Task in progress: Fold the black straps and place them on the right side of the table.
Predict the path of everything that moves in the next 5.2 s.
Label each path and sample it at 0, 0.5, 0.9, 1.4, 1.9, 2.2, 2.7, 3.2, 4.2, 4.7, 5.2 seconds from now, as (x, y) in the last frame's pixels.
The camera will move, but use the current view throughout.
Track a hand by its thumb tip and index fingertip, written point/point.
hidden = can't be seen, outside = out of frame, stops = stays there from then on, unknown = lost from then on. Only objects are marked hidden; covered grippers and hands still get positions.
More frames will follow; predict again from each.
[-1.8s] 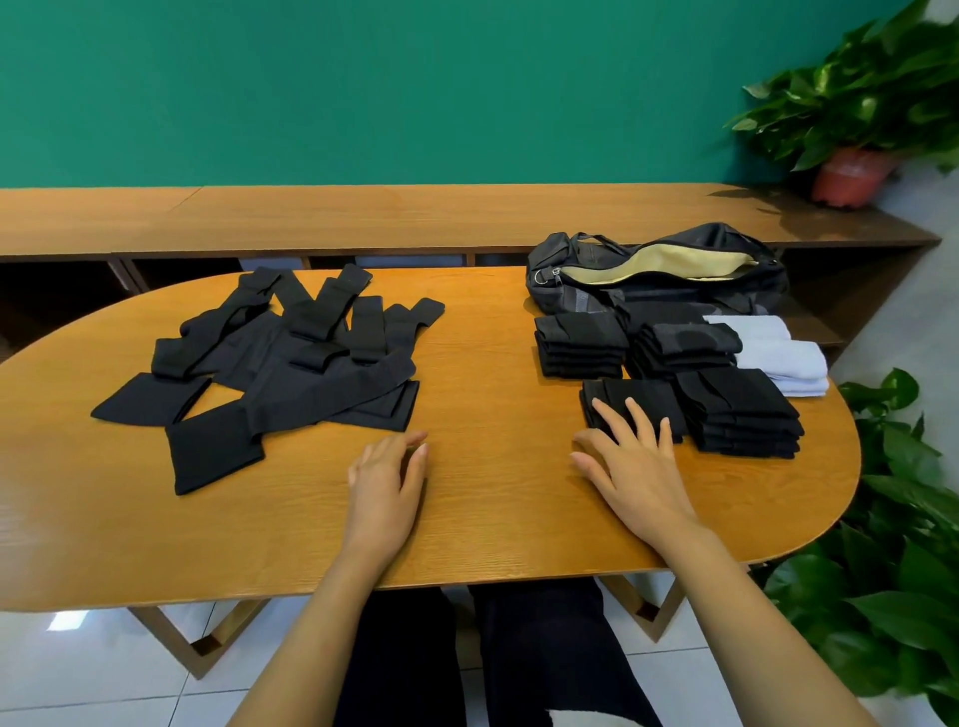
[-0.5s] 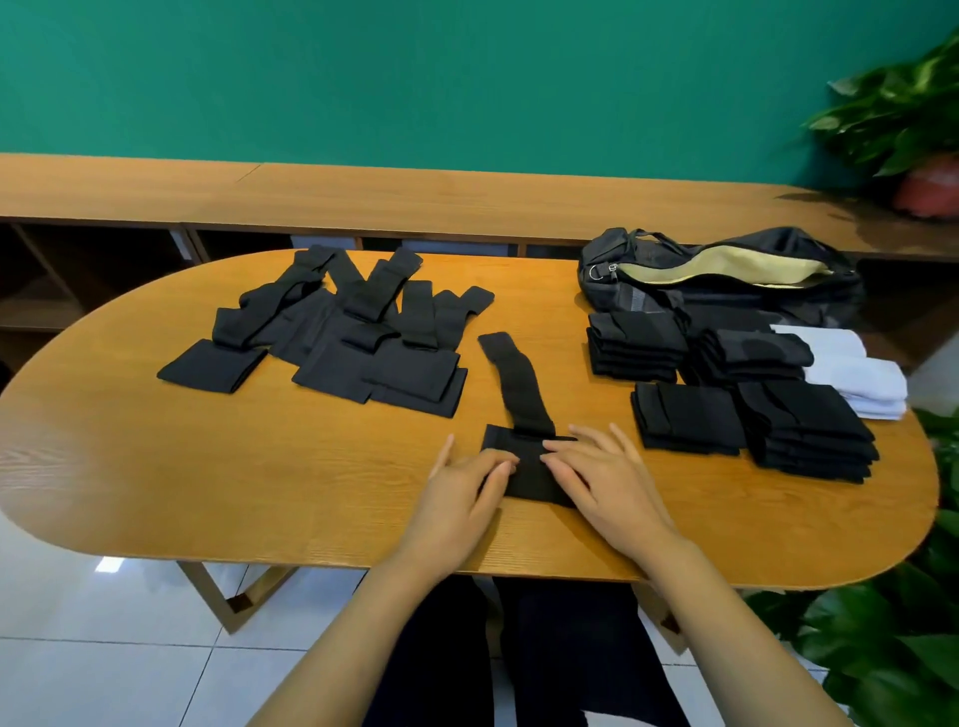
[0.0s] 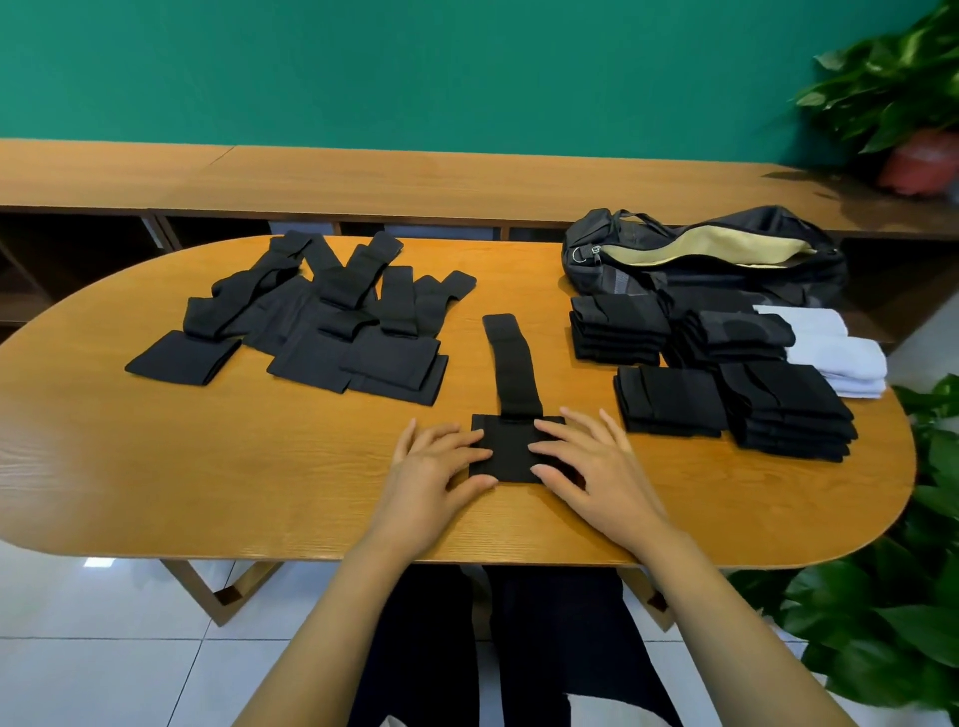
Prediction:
left hand: (494, 473)/(493, 444) (494, 457)/(490, 452) (496, 447)/(485, 443) (507, 456)/(497, 453) (498, 450)/(485, 449) (489, 449)/(465, 389) (504, 464)/(494, 423) (495, 446)/(492, 425) (492, 452)/(495, 444) (484, 440)/(471, 462) (476, 442)/(452, 389)
right hand: (536, 461)/(526, 441) (542, 456)/(536, 455) (537, 445)/(539, 440) (542, 440)/(548, 436) (552, 439)/(567, 443) (552, 437)/(566, 402) (557, 437)/(559, 410) (523, 467)/(524, 429) (532, 455)/(534, 436) (543, 442)/(552, 440) (554, 436)/(560, 409)

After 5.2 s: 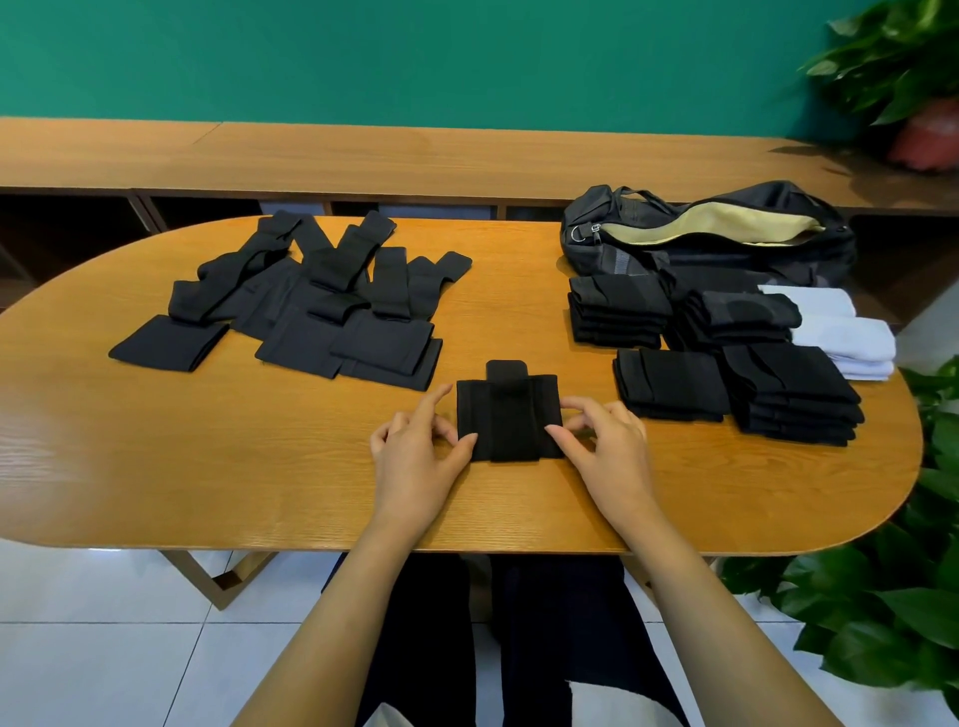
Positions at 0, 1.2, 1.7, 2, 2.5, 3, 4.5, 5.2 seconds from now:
black wrist strap: (509, 415) (504, 414) (507, 424) (509, 425) (508, 411) (508, 412) (668, 363) (667, 371)
black wrist strap: (411, 379) (411, 379) (411, 379) (411, 379) (411, 379) (411, 379) (411, 379) (358, 362)
left hand: (471, 428)/(446, 374) (508, 450)/(484, 412) (493, 444)/(493, 424) (488, 438)/(484, 418) (477, 427)/(441, 371) (475, 434)/(475, 399) (466, 416)/(446, 375) (290, 314)/(249, 288)
right hand: (551, 422)/(557, 394) (529, 441)/(521, 420) (525, 447)/(526, 412) (541, 437)/(539, 418) (553, 423)/(555, 404) (548, 419)/(548, 402) (608, 399)/(625, 395) (344, 366)/(358, 336)

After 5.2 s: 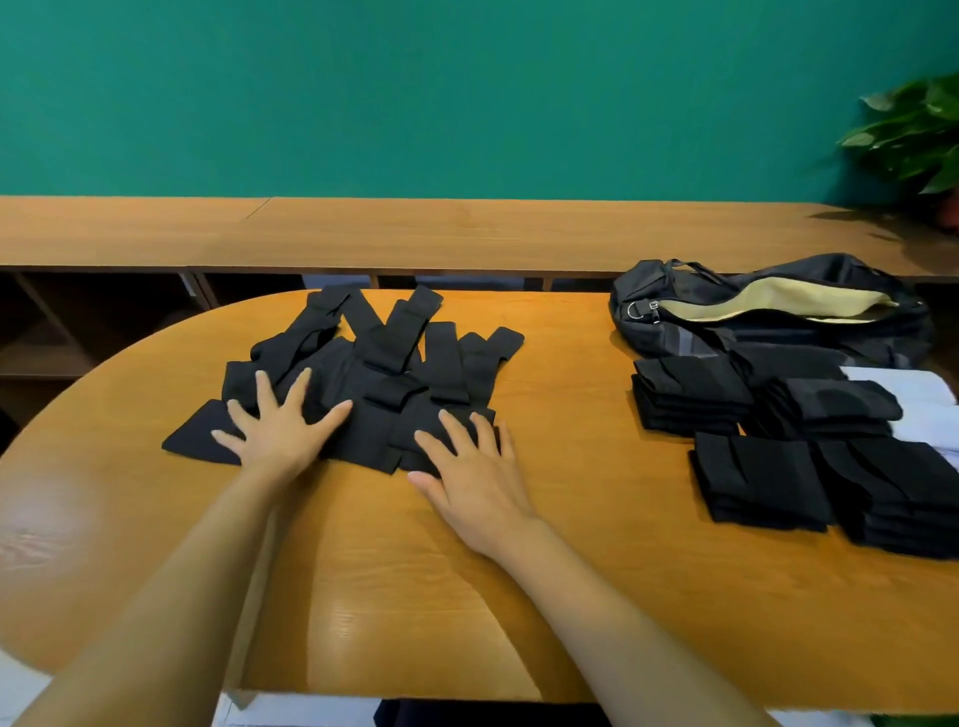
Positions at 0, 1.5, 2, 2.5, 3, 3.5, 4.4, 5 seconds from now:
black wrist strap: (442, 415) (578, 423) (586, 484) (581, 523) (583, 528) (586, 568) (594, 587) (586, 577)
black wrist strap: (424, 462) (576, 471) (637, 487) (637, 487) (637, 487) (639, 473) (702, 532) (702, 532)
black wrist strap: (228, 417) (357, 430) stops
black wrist strap: (367, 427) (495, 433) (509, 463) stops
black wrist strap: (324, 378) (443, 402) stops
left hand: (347, 402)/(304, 373) (525, 482)/(522, 447) (561, 520)/(540, 448) (554, 575)/(554, 554) (536, 563)/(545, 542) (556, 587)/(543, 553) (584, 670)/(567, 600) (574, 658)/(557, 603)
right hand: (411, 468)/(420, 428) (584, 476)/(573, 455) (615, 555)/(600, 524) (622, 584)/(621, 571) (646, 550)/(615, 494) (609, 512)/(607, 463) (632, 579)/(599, 530) (623, 624)/(612, 595)

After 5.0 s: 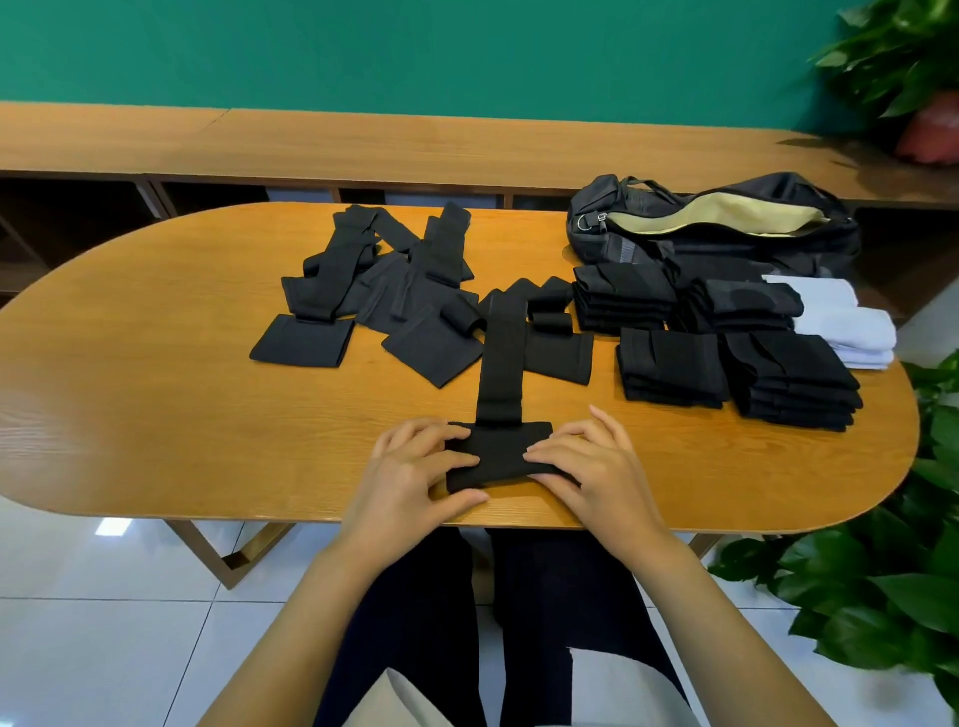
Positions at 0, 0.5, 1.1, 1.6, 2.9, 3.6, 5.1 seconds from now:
black wrist strap: (499, 429) (516, 436) (522, 434) (513, 413) (516, 436) (495, 454) (498, 451)
black wrist strap: (437, 340) (437, 340) (437, 340) (437, 340) (422, 312) (428, 329) (428, 329)
left hand: (485, 490)/(479, 457) (490, 482)/(487, 465) (481, 465)/(473, 461) (472, 428)/(454, 397) (496, 359)/(491, 320) (472, 428)/(474, 401) (487, 487)/(479, 462)
right hand: (533, 472)/(526, 450) (552, 478)/(552, 462) (567, 460)/(574, 463) (550, 428)/(574, 401) (536, 406)/(536, 374) (517, 421)/(510, 388) (522, 478)/(513, 469)

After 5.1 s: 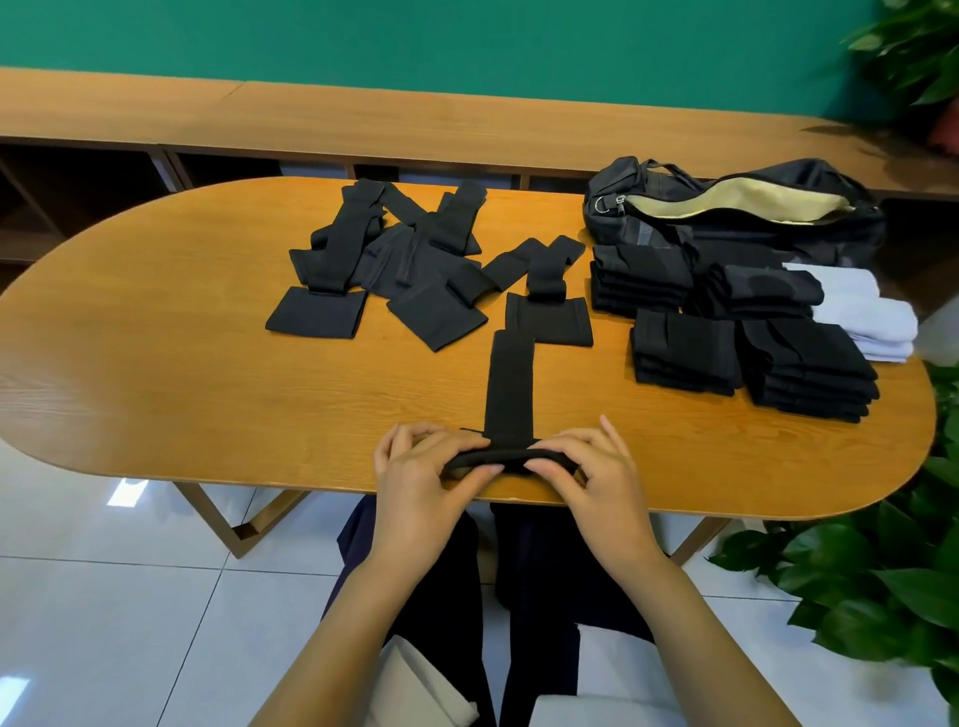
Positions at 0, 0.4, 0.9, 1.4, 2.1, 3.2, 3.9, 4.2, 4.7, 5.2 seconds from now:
black wrist strap: (509, 427) (507, 418) (504, 402) (509, 402) (516, 403) (521, 408) (523, 393) (519, 399) (521, 379) (689, 331)
left hand: (498, 462)/(490, 438) (506, 431)/(480, 430) (490, 416)/(459, 444) (479, 412)/(457, 399) (497, 418)/(458, 373) (507, 428)/(505, 418) (477, 402)/(461, 393) (478, 390)/(449, 359) (495, 401)/(490, 385) (461, 366)/(447, 346)
right hand: (534, 454)/(524, 445) (538, 441)/(536, 433) (526, 429)/(542, 425) (546, 412)/(559, 410) (557, 385)/(564, 354) (531, 450)/(533, 402) (568, 407)/(572, 406) (563, 399)/(575, 364) (532, 404)/(528, 411) (623, 349)/(645, 330)

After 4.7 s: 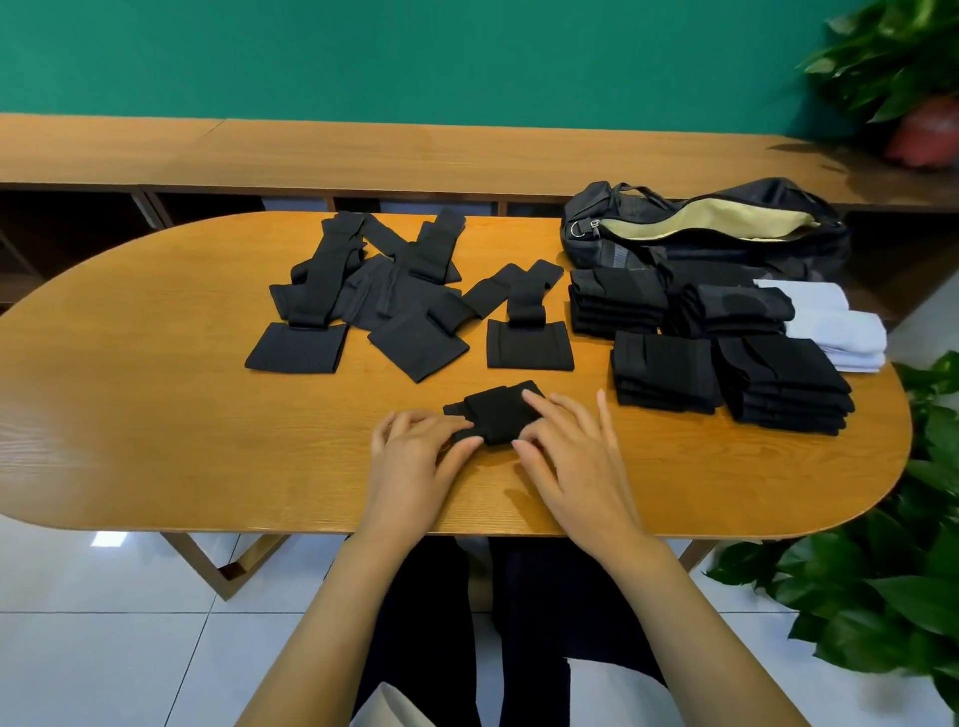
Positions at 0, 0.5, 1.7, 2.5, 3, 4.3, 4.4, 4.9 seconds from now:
black wrist strap: (499, 414) (661, 357) (668, 349) (677, 356) stops
black wrist strap: (527, 331) (527, 331) (527, 331) (526, 343) (534, 401) (531, 420) (527, 419) (538, 390)
left hand: (476, 433)/(472, 415) (440, 400)/(427, 379) (440, 408)/(437, 392) (435, 409)/(435, 393) (500, 461)/(501, 422) (495, 441)/(487, 439) (489, 431)/(476, 440) (494, 389)/(479, 365)
right hand: (512, 435)/(510, 441) (600, 376)/(622, 354) (608, 388)/(620, 384) (513, 401)/(530, 361) (539, 443)/(536, 441) (547, 441)/(549, 424) (547, 449)/(554, 423) (569, 400)/(595, 357)

